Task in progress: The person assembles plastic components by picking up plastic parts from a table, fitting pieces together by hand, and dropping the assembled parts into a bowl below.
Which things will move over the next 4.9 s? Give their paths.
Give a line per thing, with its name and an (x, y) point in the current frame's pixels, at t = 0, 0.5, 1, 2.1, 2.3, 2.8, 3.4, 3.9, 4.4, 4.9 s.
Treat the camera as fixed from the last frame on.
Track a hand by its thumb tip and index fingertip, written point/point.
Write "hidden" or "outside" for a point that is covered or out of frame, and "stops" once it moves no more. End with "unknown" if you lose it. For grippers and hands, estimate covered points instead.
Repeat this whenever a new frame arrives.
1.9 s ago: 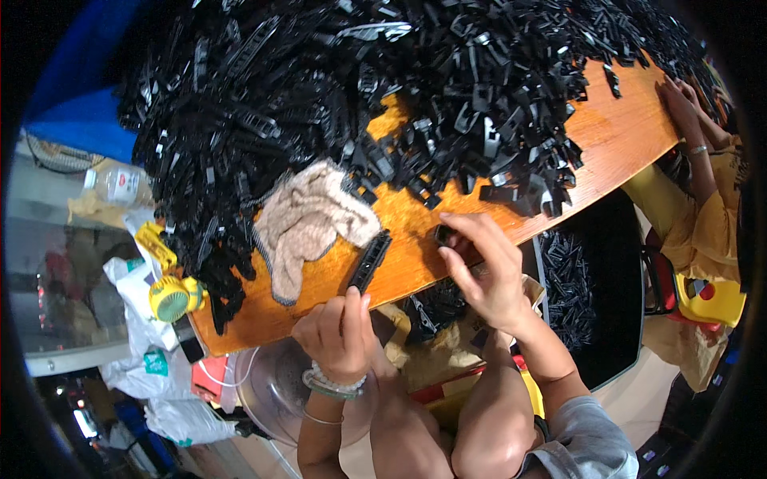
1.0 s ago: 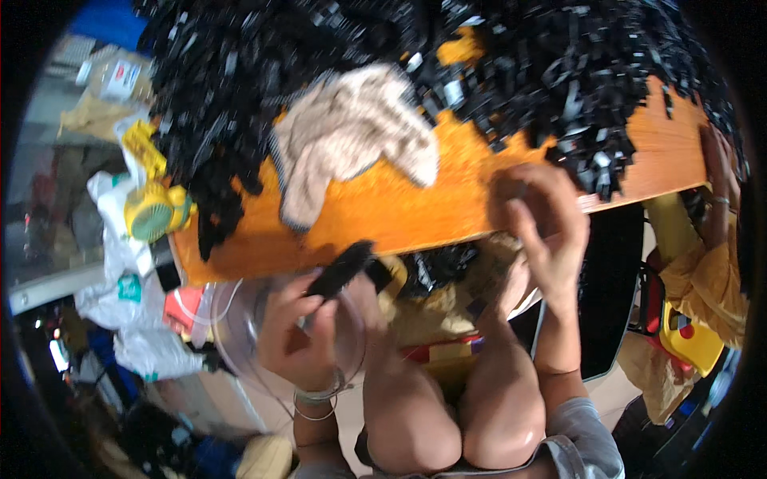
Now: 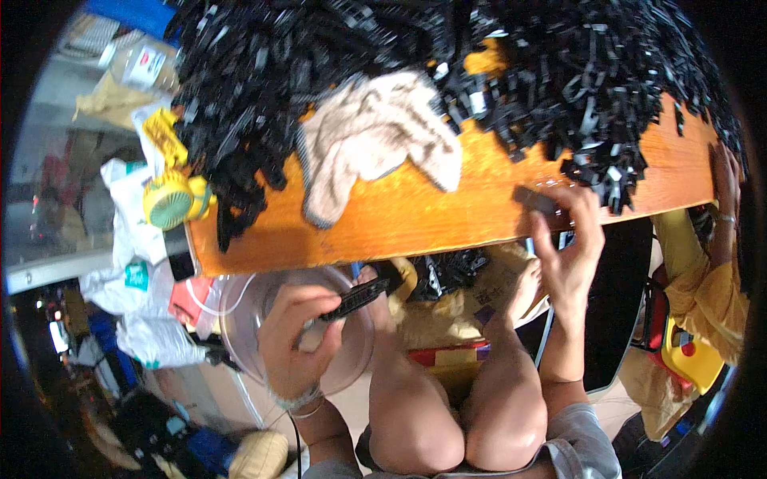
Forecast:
long black plastic part: (355, 299) (440, 207) (436, 216) hidden hidden hidden hidden hidden hidden hidden
small black plastic clip: (538, 201) (508, 206) (470, 221) hidden hidden hidden hidden hidden hidden hidden
long black plastic part: hidden hidden hidden hidden hidden (427, 145) (442, 222) (423, 250) (407, 218) (403, 222)
small black plastic clip: hidden hidden hidden hidden hidden (507, 210) (460, 197) (444, 170) (443, 214) (425, 221)
beige cloth with dark trim: (374, 137) (374, 137) (374, 137) (374, 137) (374, 137) (424, 140) (407, 152) (411, 136) stops
left hand: (340, 320)/(335, 302) (431, 227)/(444, 186) (413, 222)/(414, 203) (420, 122)/(414, 98) (388, 35)/(396, 12) (417, 187)/(434, 166) (439, 266)/(451, 258) (426, 270)/(401, 262) (382, 229)/(382, 211) (401, 236)/(398, 216)
right hand: (537, 218)/(548, 195) (510, 223)/(521, 192) (484, 237)/(482, 208) (474, 108)/(457, 78) (489, 98)/(486, 86) (500, 220)/(504, 188) (461, 209)/(453, 176) (446, 186)/(445, 150) (445, 229)/(448, 196) (432, 241)/(434, 213)

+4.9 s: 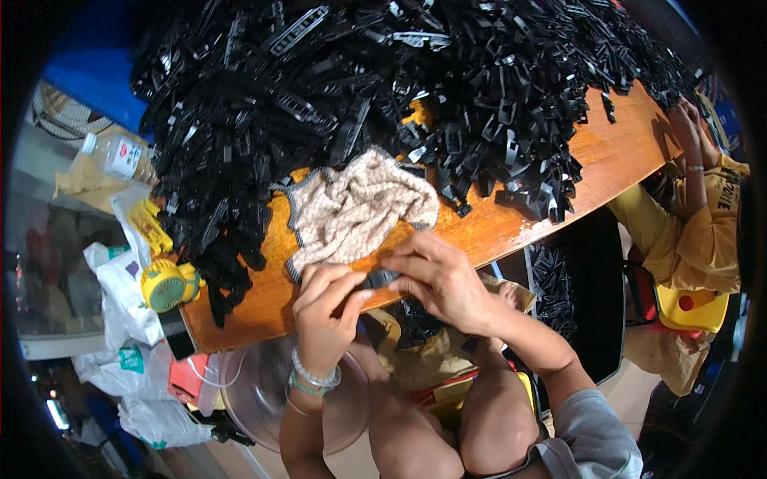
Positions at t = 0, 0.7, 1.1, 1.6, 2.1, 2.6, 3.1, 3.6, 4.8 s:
long black plastic part: hidden (345, 183) (375, 253) (396, 274) hidden hidden hidden hidden hidden
small black plastic clip: hidden (445, 241) (459, 243) (424, 261) hidden hidden hidden hidden hidden
small black plastic clip: hidden hidden hidden hidden hidden hidden (472, 211) (440, 257) hidden
left hand: (366, 295)/(360, 278) (330, 203)/(317, 185) (362, 273)/(360, 252) (384, 286)/(381, 269) (383, 269)/(373, 246) (338, 124)/(324, 121) (372, 262)/(373, 246) (387, 282)/(387, 261) (334, 187)/(327, 188)
right hand: (394, 293)/(389, 269) (440, 254)/(444, 221) (465, 253)/(473, 230) (437, 270)/(433, 248) (437, 276)/(435, 248) (456, 216)/(462, 202) (481, 219)/(460, 193) (450, 267)/(445, 245) (444, 257)/(442, 226)

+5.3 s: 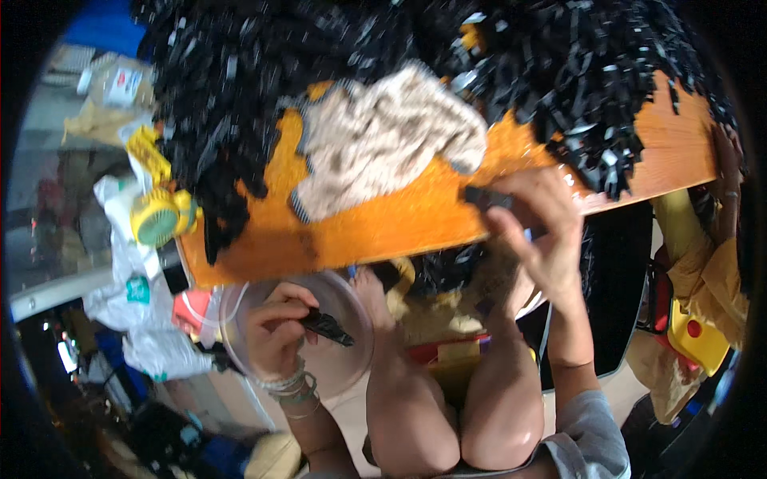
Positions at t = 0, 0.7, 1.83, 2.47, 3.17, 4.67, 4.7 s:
long black plastic part: (324, 326) (309, 310) (369, 238) (447, 197) (440, 210) hidden hidden
small black plastic clip: (487, 198) (502, 190) (485, 200) (470, 213) (481, 207) hidden hidden
left hand: (296, 316)/(302, 304) (310, 317)/(301, 312) (387, 267)/(365, 249) (404, 227)/(407, 201) (413, 221)/(412, 198) (411, 234)/(413, 211) (408, 232)/(408, 209)
right hand: (495, 213)/(504, 187) (504, 205)/(514, 184) (493, 215)/(500, 190) (479, 229)/(485, 200) (489, 221)/(488, 191) (509, 183)/(511, 151) (506, 191)/(504, 158)

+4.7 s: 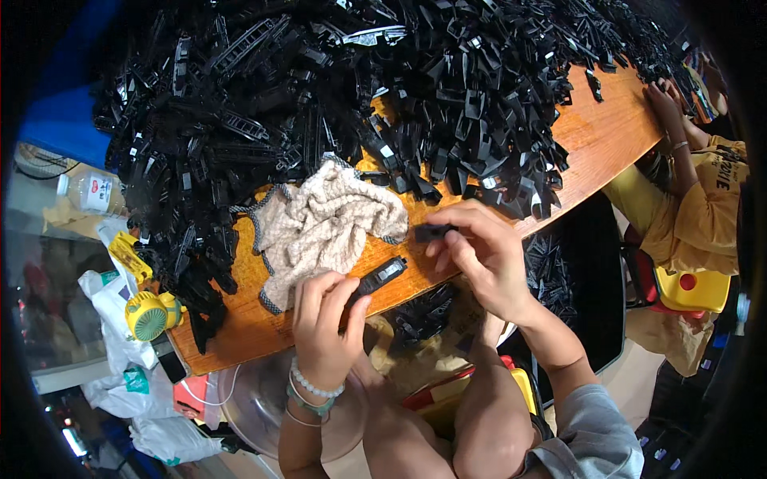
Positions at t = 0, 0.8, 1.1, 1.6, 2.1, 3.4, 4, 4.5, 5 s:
small black plastic clip: (435, 231) (389, 284) hidden hidden hidden hidden hidden hidden hidden
small black plastic clip: hidden hidden hidden (467, 180) (420, 271) hidden hidden hidden hidden
long black plastic part: hidden hidden hidden hidden hidden (347, 206) (364, 238) (324, 353) (314, 390)
left hand: (363, 298)/(357, 280) (378, 304)/(368, 279) (346, 196)/(343, 171) (365, 266)/(385, 224) (369, 291)/(367, 269) (330, 231)/(327, 225) (348, 263)/(335, 250) (304, 371)/(300, 357) (310, 395)/(297, 385)
right hand: (437, 244)/(427, 217) (405, 307)/(394, 277) (409, 203)/(415, 189) (468, 190)/(455, 171) (427, 288)/(418, 255) (460, 214)/(445, 186) (451, 223)/(444, 186) (451, 230)/(443, 202) (457, 225)/(453, 194)

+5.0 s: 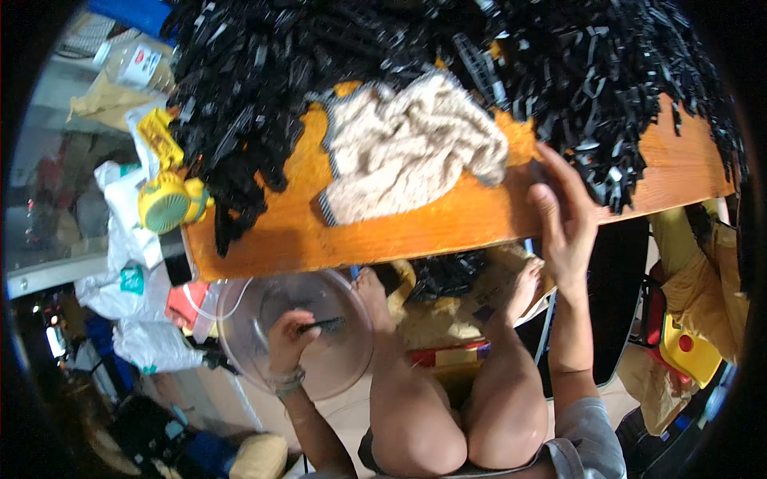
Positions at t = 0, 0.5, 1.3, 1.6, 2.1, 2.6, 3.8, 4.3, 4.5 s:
long black plastic part: (321, 325) (355, 299) (459, 214) (467, 221) (471, 238) (461, 233) hidden hidden hidden
small black plastic clip: (539, 175) (524, 185) (496, 208) (524, 193) (505, 244) (481, 238) hidden hidden hidden
left hand: (315, 329)/(304, 315) (471, 235)/(509, 188) (444, 230)/(442, 203) (439, 233)/(469, 200) (441, 242)/(448, 221) (446, 236)/(453, 218) unknown
right hand: (541, 188)/(544, 156) (519, 198)/(525, 168) (498, 225)/(499, 195) (516, 208)/(525, 179) (502, 262)/(509, 225) (484, 259)/(491, 225) (572, 251)/(568, 242) (535, 264)/(529, 268) (597, 282)/(585, 275)

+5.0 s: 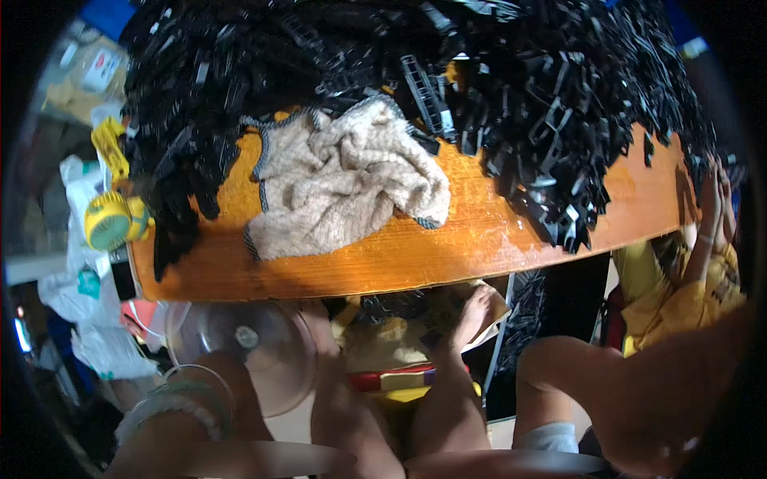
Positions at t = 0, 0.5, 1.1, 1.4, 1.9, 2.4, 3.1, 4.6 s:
long black plastic part: hidden hidden (362, 235) (348, 242) (361, 229) (351, 230) (376, 256) (372, 252)
small black plastic clip: hidden hidden hidden hidden (455, 176) (386, 276) (409, 250) hidden
left hand: (87, 313)/(44, 259) (317, 57)/(330, 27) (343, 281)/(364, 260) (329, 272)/(336, 250) (341, 250)/(349, 223) (374, 285)/(369, 280) (356, 267)/(352, 250) (361, 270)/(358, 238)
right hand: (684, 245)/(640, 131) (438, 159)/(427, 123) (442, 184)/(439, 153) (438, 200)/(432, 163) (461, 188)/(463, 170) (401, 290)/(386, 254) (421, 262)/(417, 234) (441, 140)/(436, 115)

